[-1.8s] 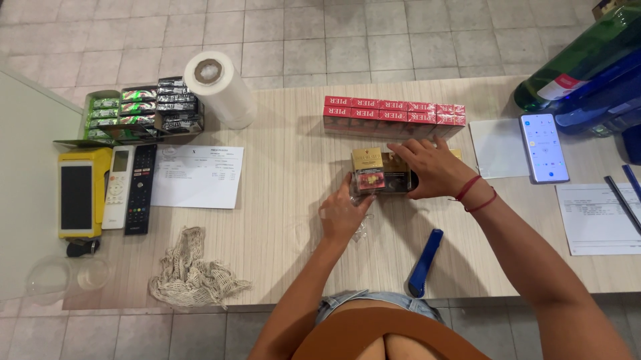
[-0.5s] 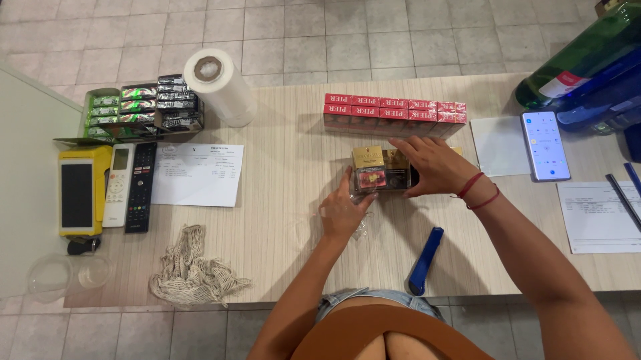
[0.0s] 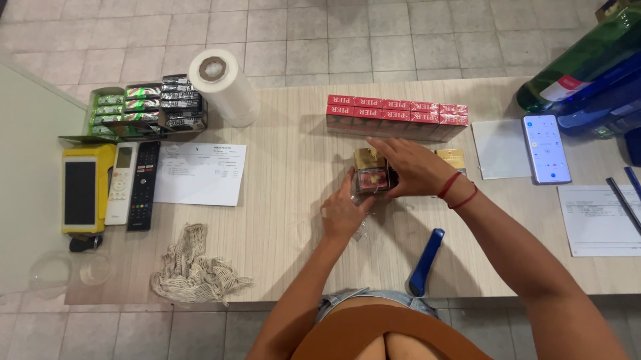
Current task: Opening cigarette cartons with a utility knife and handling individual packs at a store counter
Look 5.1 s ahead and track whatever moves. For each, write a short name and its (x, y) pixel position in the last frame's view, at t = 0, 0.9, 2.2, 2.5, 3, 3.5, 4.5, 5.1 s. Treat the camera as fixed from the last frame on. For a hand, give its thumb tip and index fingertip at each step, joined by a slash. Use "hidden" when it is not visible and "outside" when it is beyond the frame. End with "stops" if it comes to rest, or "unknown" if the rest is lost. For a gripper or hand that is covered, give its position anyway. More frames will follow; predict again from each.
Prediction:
clear plastic wrapper: (359, 212) (359, 211) (359, 206) (359, 206) (359, 208) (359, 210) (344, 229) (338, 313)
left hand: (375, 200)/(352, 169) (378, 196)/(352, 171) (380, 193)/(352, 174) (377, 194)/(351, 172) (379, 195)/(352, 172) (379, 195)/(352, 176) (363, 215)/(343, 197) (332, 297)/(324, 261)
right hand: (388, 203)/(368, 142) (383, 205)/(372, 141) (439, 199)/(433, 148) (437, 199)/(432, 148) (434, 201)/(432, 149) (448, 200)/(441, 143) (390, 248)/(404, 180) (325, 318)/(311, 299)

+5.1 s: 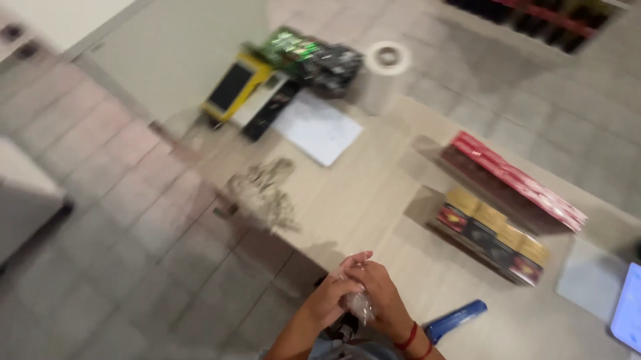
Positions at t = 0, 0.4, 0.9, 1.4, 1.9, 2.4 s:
clear plastic wrapper: (359, 300) (281, 263) (4, 345) outside outside hidden
left hand: (361, 285)/(370, 255) (231, 267)/(262, 253) outside outside outside outside
right hand: (347, 296)/(346, 273) (269, 253)/(271, 253) outside outside outside outside

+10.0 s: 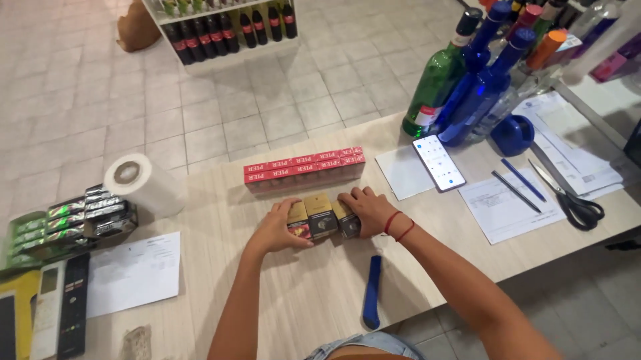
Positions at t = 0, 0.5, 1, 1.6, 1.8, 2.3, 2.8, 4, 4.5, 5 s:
stack of gold cigarette packs: (311, 219) (323, 229) (321, 232) (321, 232) (321, 232) (321, 232) (338, 239) (455, 249) (453, 238) (451, 238)
stack of gold cigarette packs: (356, 214) (390, 235) (419, 236) (434, 212) (434, 208) stops
left hand: (311, 250)/(301, 201) (328, 262)/(303, 207) (403, 263)/(392, 209) (426, 239)/(413, 198) (425, 235)/(410, 192) (339, 248)/(300, 214) (330, 241)/(323, 222) (437, 285)/(444, 255) (441, 274)/(446, 247) (441, 271)/(439, 237)
right hand: (361, 236)/(339, 199) (399, 258)/(376, 218) (436, 271)/(439, 216) (446, 228)/(452, 198) (448, 223)/(452, 196) (383, 258)/(398, 224) (355, 242)/(358, 226) (461, 272)/(483, 239) (461, 262)/(476, 227) (458, 265)/(474, 232)

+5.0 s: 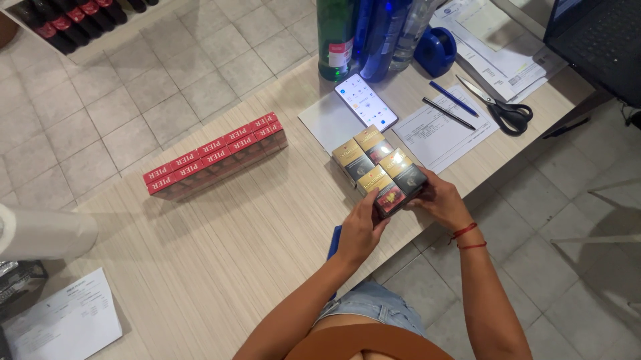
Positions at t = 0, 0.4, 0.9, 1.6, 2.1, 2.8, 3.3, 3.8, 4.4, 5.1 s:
red PIER cigarette carton: (214, 157) (214, 157) (224, 165) (245, 232) (248, 249) (251, 264) (235, 302) (249, 315) (261, 328) (248, 283)
blue utility knife: (334, 250) (334, 250) (332, 256) (341, 271) (352, 244) (345, 238) (341, 246) (350, 246) (332, 264) (348, 274)
left hand: (388, 220)/(378, 188) (362, 209)/(353, 190) (227, 181)/(203, 164) (298, 206)/(285, 179) (222, 246)/(231, 206) (294, 296)/(237, 218) (264, 345)/(243, 241) outside/(271, 246) outside/(294, 279) (266, 319)/(258, 257)
right hand: (405, 207)/(413, 169) (426, 209)/(432, 172) (326, 295)/(325, 276) (346, 265)/(336, 249) (366, 253)/(353, 225) (376, 242)/(360, 219) (372, 241)/(353, 224) (381, 230)/(348, 221) (364, 240)/(336, 245) (379, 251)/(357, 251)

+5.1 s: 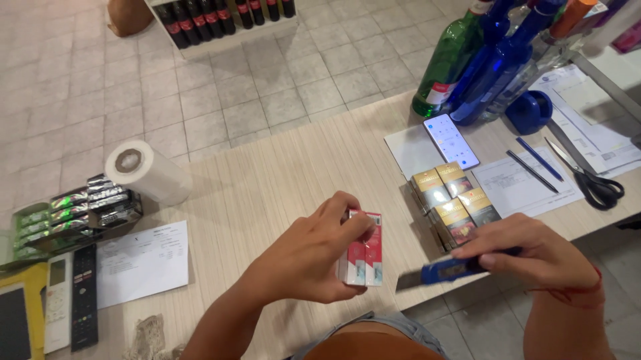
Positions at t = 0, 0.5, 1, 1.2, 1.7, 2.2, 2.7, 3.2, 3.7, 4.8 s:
red PIER cigarette carton: (361, 250) (361, 226) (380, 224) (380, 225) (386, 224) (398, 217) (398, 220) (392, 223) (387, 214) (389, 223)
blue utility knife: (456, 268) (421, 223) (420, 227) (417, 228) (420, 227) (447, 198) (446, 195) (438, 189) (422, 171) (426, 184)
left hand: (362, 290)/(368, 233) (379, 263)/(341, 203) (370, 221)/(370, 204) (368, 222)/(366, 215) (369, 208)/(370, 212) (395, 221)/(386, 220) (377, 213)/(379, 214) (335, 182)/(328, 191) (336, 156)/(321, 162) (391, 219)/(383, 204)
right hand: (481, 260)/(455, 256) (444, 231)/(426, 217) (433, 233)/(415, 214) (430, 238)/(412, 219) (432, 235)/(413, 221) (447, 226)/(451, 203) (398, 244)/(416, 196) (408, 243)/(411, 201) (403, 222)/(400, 189) (444, 193)/(411, 165)

